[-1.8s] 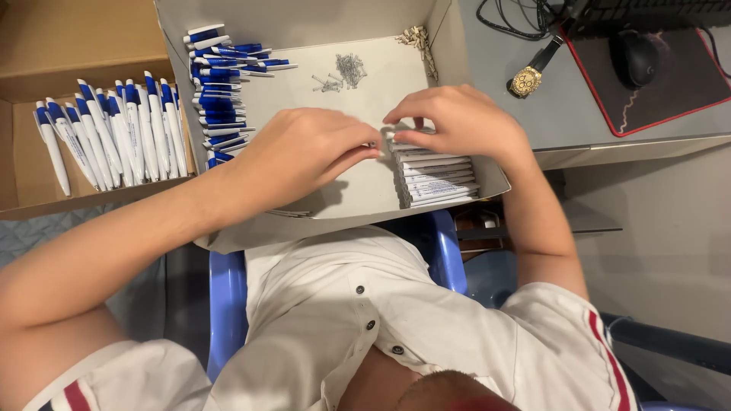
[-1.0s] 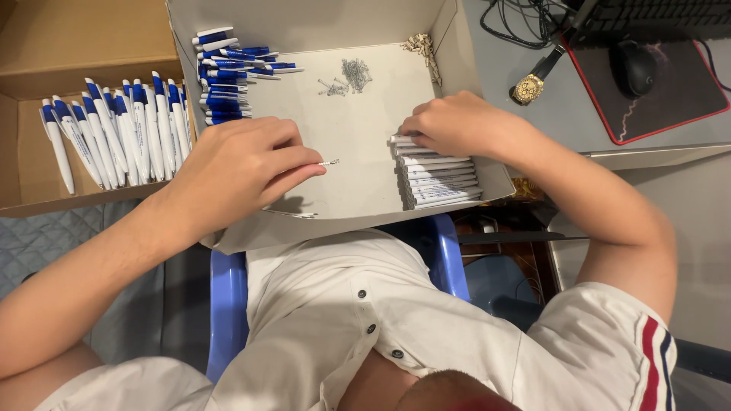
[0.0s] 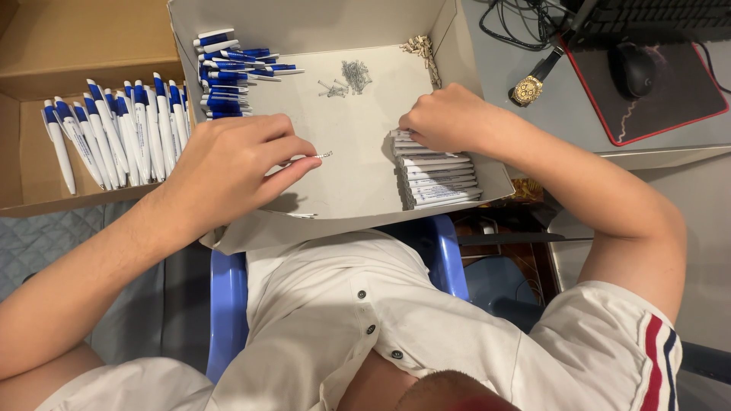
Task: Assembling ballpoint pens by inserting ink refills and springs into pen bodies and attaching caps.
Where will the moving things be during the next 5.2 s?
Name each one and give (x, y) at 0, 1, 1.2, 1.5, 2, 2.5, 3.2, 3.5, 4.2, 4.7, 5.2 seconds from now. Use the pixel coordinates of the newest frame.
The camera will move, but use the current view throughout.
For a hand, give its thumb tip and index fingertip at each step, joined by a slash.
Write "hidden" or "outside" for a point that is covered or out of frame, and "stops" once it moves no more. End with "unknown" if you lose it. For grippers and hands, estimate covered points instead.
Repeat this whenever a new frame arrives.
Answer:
thin ink refill with spring: (292, 161) (332, 162) (331, 163) (339, 168) (338, 165) (337, 164) (330, 158) (333, 160) (343, 158) (331, 150) hidden
white pen barrel: (416, 130) (407, 167) (406, 167) (399, 166) (402, 159) (399, 160) (397, 154) (396, 155) (387, 160) (378, 164) (358, 165)
left hand: (309, 153)/(306, 160) (345, 155)/(340, 156) (341, 156)/(337, 158) (352, 164)/(343, 163) (350, 160)/(341, 162) (345, 160)/(341, 160) (347, 149)/(343, 151) (355, 158)/(350, 151) (360, 159)/(356, 154) (355, 156)/(347, 151) (346, 159)/(332, 156)
right hand: (418, 135)/(412, 130) (393, 159)/(367, 148) (392, 162)/(370, 153) (388, 165)/(369, 156) (387, 163)/(378, 155) (388, 163)/(377, 156) (385, 158)/(375, 150) (382, 159)/(372, 152) (393, 119)/(382, 121) (427, 52)/(435, 58) (441, 62)/(441, 68)

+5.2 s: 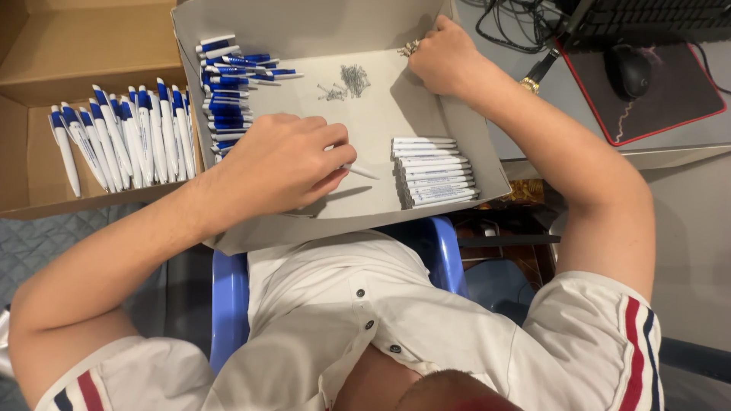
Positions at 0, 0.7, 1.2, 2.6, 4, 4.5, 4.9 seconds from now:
white pen barrel: (355, 170) (341, 158) (348, 160) (356, 172) stops
left hand: (343, 164)/(330, 162) (332, 160)/(334, 168) (354, 167)/(343, 168) (345, 174)/(344, 179) (263, 70)/(268, 69) (281, 70)/(284, 62) (275, 70)/(275, 69)
right hand: (438, 69)/(438, 75) (447, 69)/(443, 81) (422, 77)/(427, 72) (357, 167)/(360, 167) (356, 177)/(354, 169) (349, 181)/(368, 169) (346, 175)/(363, 164)

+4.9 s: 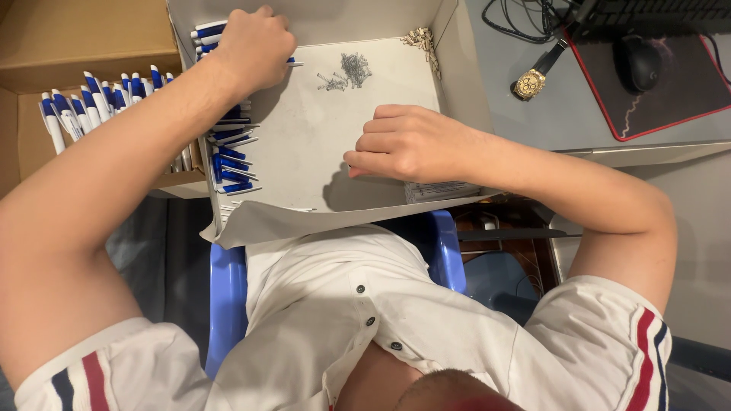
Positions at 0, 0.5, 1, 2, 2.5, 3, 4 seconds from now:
white pen barrel: (350, 166) (349, 164) (351, 162) (392, 125) (393, 142) (387, 138) (357, 88)
blue pen cap with white clip: (291, 60) (293, 65) (292, 48) (317, 132) (330, 144) (297, 81) outside
left hand: (273, 56)/(272, 55) (267, 59)/(273, 64) (282, 49)/(272, 45) (327, 134)/(324, 121) (345, 144)/(338, 133) (350, 144)/(355, 140) (299, 90)/(309, 80)
right hand: (344, 167)/(362, 155) (346, 166)/(344, 147) (352, 169)/(335, 155) (366, 124)/(346, 111) (360, 137)/(351, 132) (360, 142)/(345, 113) (417, 84)/(400, 67)

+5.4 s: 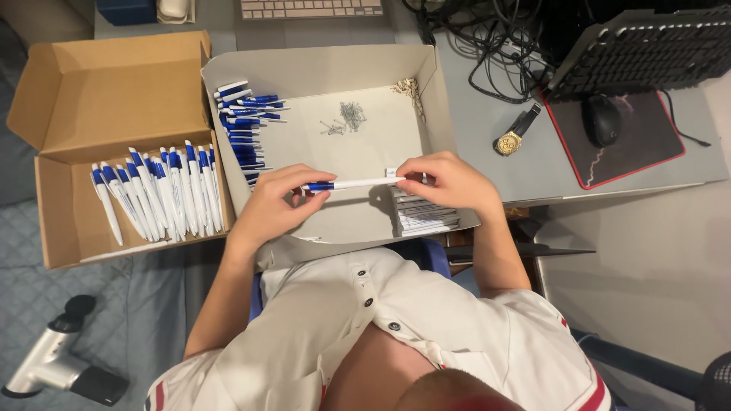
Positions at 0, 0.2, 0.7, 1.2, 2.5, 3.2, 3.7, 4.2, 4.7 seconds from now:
right hand: (401, 182)/(400, 185) (401, 183)/(400, 188) (402, 176)/(407, 192) (403, 181)/(394, 172) (399, 179)/(392, 185) (401, 178)/(410, 201) (403, 183)/(400, 179) (405, 181)/(397, 185) (403, 179)/(402, 192)

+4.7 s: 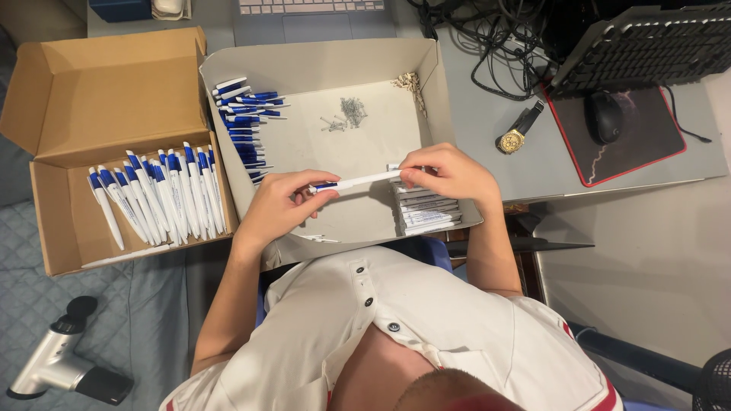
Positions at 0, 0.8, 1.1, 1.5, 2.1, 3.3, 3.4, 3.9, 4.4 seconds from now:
right hand: (403, 171)/(403, 183) (399, 180)/(391, 174) (400, 182)/(394, 183) (395, 181)/(398, 191) (396, 176)/(411, 194) (398, 178)/(384, 175) (398, 180)/(384, 176) (398, 176)/(396, 187) (400, 173)/(408, 191)

